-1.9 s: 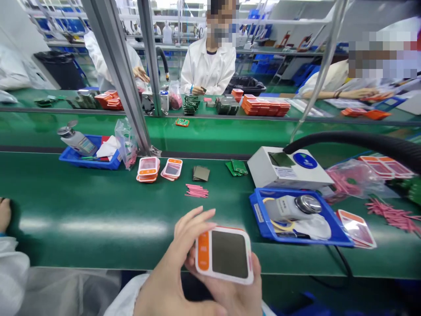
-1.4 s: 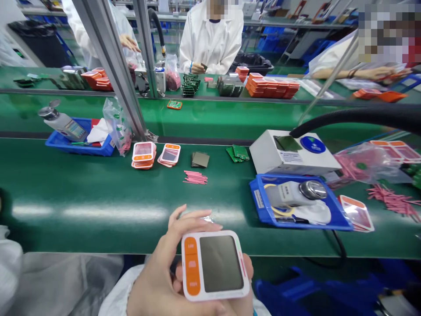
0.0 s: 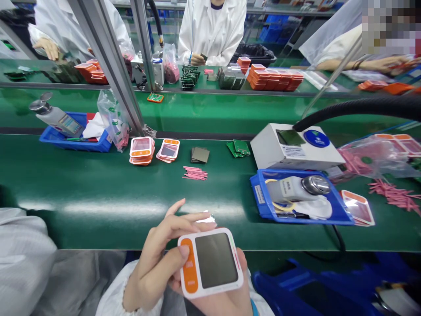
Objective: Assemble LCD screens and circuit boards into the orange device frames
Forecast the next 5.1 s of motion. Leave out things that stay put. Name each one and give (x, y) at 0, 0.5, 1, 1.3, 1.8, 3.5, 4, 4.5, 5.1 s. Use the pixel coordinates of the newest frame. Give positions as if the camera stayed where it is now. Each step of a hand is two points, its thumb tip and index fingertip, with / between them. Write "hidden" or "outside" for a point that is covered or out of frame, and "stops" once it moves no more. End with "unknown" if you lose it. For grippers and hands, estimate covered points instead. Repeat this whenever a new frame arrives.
orange and white device frame with screen: (210, 262) (210, 265) (211, 260) (211, 257) (209, 246) (193, 89) (187, 84) (151, 69) (151, 69)
left hand: (188, 245)/(199, 236) (187, 242)/(195, 245) (188, 239)/(197, 241) (189, 238)/(197, 239) (193, 224)/(199, 223) unknown
right hand: (238, 250)/(202, 242) (240, 255)/(200, 252) (232, 252)/(198, 244) (238, 249)/(200, 247) (237, 242)/(205, 235) (193, 98)/(195, 95) (183, 95)/(184, 89) (198, 110)/(193, 110) (200, 161)/(192, 156)

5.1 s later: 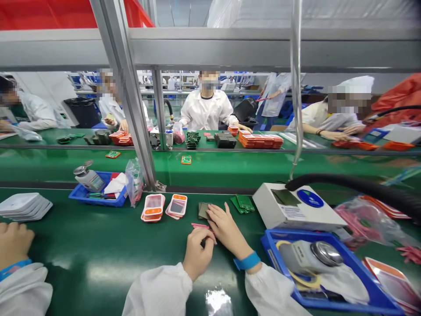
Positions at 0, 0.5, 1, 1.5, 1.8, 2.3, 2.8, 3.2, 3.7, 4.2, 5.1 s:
square LCD glass panel: (206, 211) (211, 207) (201, 226) (212, 244) (212, 245) (213, 246) (213, 247) (213, 252) (211, 252) (218, 260) (216, 263)
clear protective film: hidden hidden hidden hidden hidden hidden hidden hidden (211, 239) (218, 244) (233, 252)
left hand: (208, 238)/(217, 246) (204, 224)/(203, 223) (195, 226)/(207, 220) (209, 250)/(220, 240) (212, 253)/(222, 243) (213, 254)/(221, 242) (214, 255)/(222, 243) (212, 261)/(220, 249) (207, 253)/(223, 253) (205, 252)/(232, 259) (197, 259)/(233, 254)
right hand: (211, 218)/(203, 212) (218, 215)/(210, 205) (210, 237)/(203, 231) (223, 235)/(229, 235) (221, 234)/(225, 237) (219, 233)/(222, 238) (220, 236)/(221, 238) (219, 238)/(218, 236) (220, 238)/(223, 238) (227, 239)/(239, 241) (243, 241)/(248, 231)

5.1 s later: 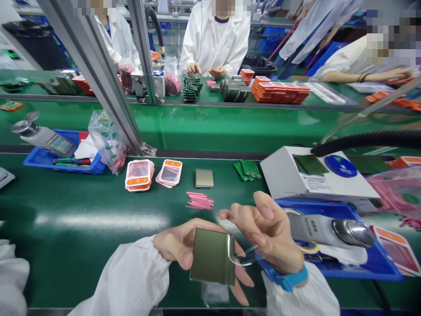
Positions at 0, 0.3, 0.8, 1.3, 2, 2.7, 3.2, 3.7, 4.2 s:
square LCD glass panel: (212, 256) (212, 257) (211, 254) (211, 255) (212, 255) (213, 252) (210, 255) (211, 250) (213, 238)
clear protective film: (241, 252) (249, 252) (251, 244) (253, 242) (276, 263) (262, 258) (259, 255) hidden hidden
left hand: (185, 266)/(240, 251) (184, 266)/(238, 249) (183, 267)/(240, 249) (184, 267)/(240, 249) (186, 270)/(241, 251) (191, 263)/(241, 247) (184, 266)/(242, 251) (188, 259)/(242, 247) (197, 245)/(244, 233)
right hand: (261, 241)/(267, 221) (264, 245)/(270, 221) (269, 241)/(271, 218) (273, 241)/(275, 221) (276, 236)/(278, 214) (268, 222)/(271, 205) (268, 222)/(271, 206) (263, 219)/(269, 207) (258, 223)/(278, 208)

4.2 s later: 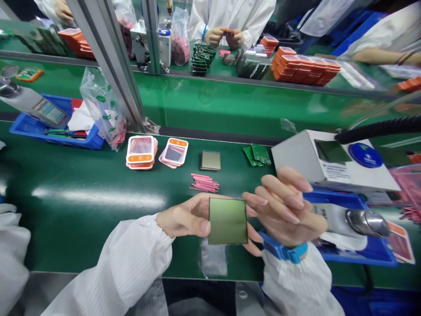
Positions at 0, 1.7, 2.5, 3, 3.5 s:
square LCD glass panel: (228, 221) (229, 206) (227, 203) (220, 201) (223, 206)
clear protective film: hidden (233, 216) (236, 209) (226, 202) (230, 213)
left hand: (213, 228)/(263, 217) (222, 213)/(243, 204) (219, 207)/(241, 200) (205, 208)/(241, 193) (210, 213)/(243, 196)
right hand: (292, 208)/(303, 193) (240, 194)/(252, 195) (237, 199)/(243, 198) (220, 231)/(234, 253) (232, 234)/(226, 239)

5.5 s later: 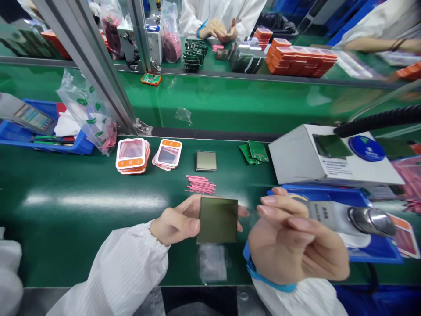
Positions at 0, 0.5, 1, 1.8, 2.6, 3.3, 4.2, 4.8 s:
square LCD glass panel: (218, 220) (215, 221) (213, 230) (212, 229) (212, 228) (211, 225) (214, 237) (212, 231)
left hand: (197, 227)/(242, 215) (192, 229)/(237, 210) (184, 240)/(242, 224) (186, 245)/(230, 213) (189, 248)/(230, 208) (189, 239)/(226, 209) (189, 259)/(243, 231) (187, 247)/(236, 218)

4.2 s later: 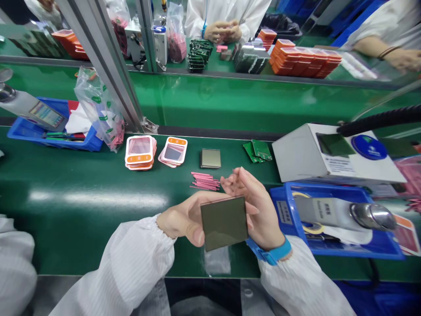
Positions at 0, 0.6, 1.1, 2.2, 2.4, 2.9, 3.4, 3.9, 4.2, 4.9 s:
square LCD glass panel: (224, 223) (222, 218) (202, 193) (199, 181) (198, 179) (219, 196) (225, 202) stops
clear protective film: hidden hidden (232, 178) (238, 176) (263, 173) (237, 185) (236, 192) (233, 193) stops
left hand: (204, 240)/(251, 220) (201, 230)/(244, 208) (187, 201)/(228, 176) (185, 190)/(216, 163) (186, 184)/(217, 164) (205, 201)/(234, 186) (215, 209)/(240, 190) (216, 210)/(241, 194) (216, 210)/(240, 196) (217, 210)/(237, 196)
right hand: (241, 168)/(236, 173) (252, 162)/(245, 166) (239, 192)/(233, 192) (241, 167)/(235, 171) (270, 162)/(258, 162) (256, 182)/(245, 176) (242, 190)/(233, 190) (238, 190)/(228, 189) (236, 190)/(228, 188) (235, 190)/(229, 192)

